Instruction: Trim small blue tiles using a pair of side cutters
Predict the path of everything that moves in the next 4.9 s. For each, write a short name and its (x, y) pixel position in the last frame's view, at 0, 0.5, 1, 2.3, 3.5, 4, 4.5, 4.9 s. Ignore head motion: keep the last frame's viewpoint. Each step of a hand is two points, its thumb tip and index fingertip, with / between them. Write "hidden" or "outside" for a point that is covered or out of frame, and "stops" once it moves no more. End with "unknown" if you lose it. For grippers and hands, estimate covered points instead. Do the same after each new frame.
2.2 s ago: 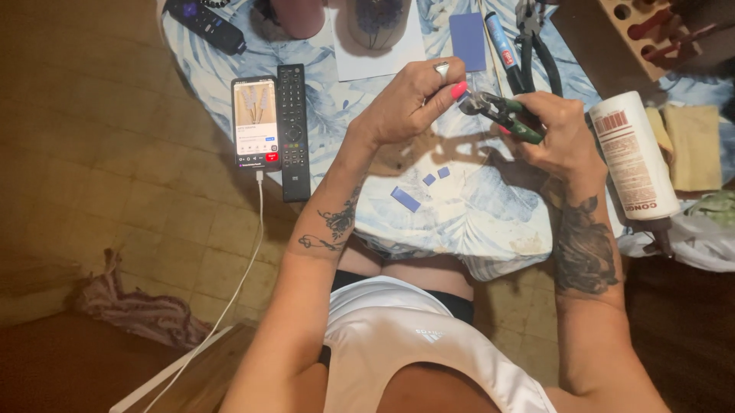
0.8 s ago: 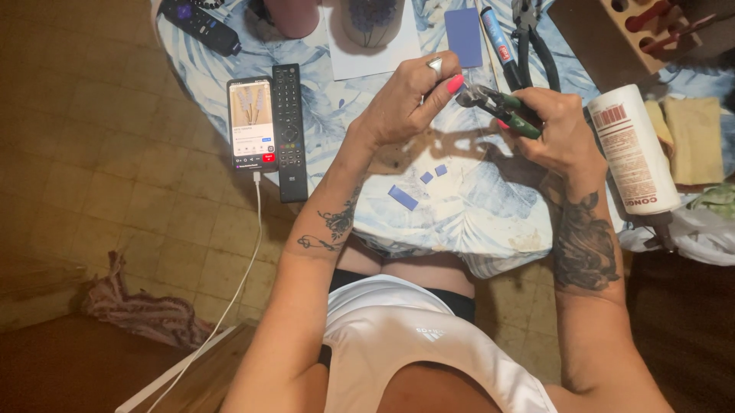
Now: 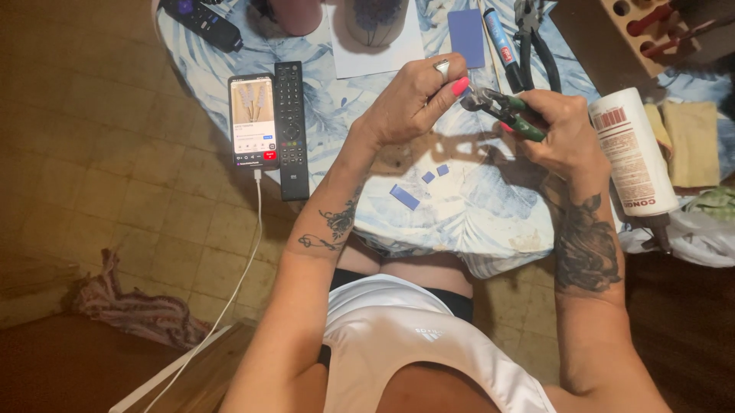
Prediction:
small blue tile piece: (467, 95) (466, 95) (462, 97) (470, 85) (464, 91) (465, 96) (472, 84) (476, 82)
right hand: (502, 128)/(513, 113) (504, 127)/(515, 115) (504, 133)/(503, 104) (505, 122)/(512, 106) (505, 127)/(506, 111) (504, 131)/(505, 104) (508, 124)/(511, 110) (516, 118)/(523, 116)

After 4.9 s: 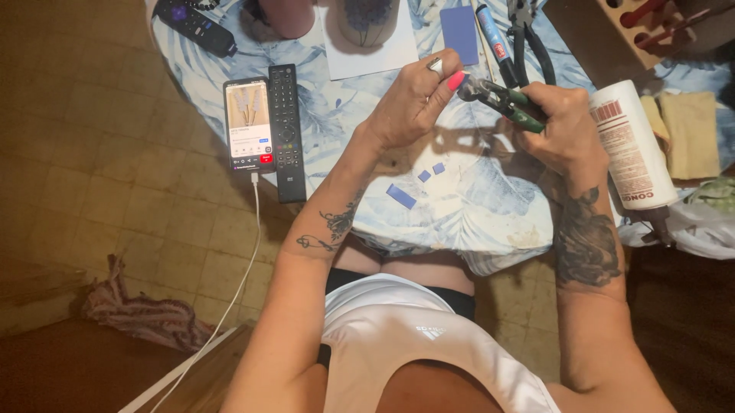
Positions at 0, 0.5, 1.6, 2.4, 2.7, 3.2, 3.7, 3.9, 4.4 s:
right hand: (510, 115)/(517, 112) (504, 119)/(508, 96) (503, 123)/(506, 96) (507, 115)/(512, 99) (504, 116)/(510, 99) (501, 117)/(511, 108) (502, 122)/(512, 112) (505, 122)/(512, 114) (501, 121)/(521, 116)

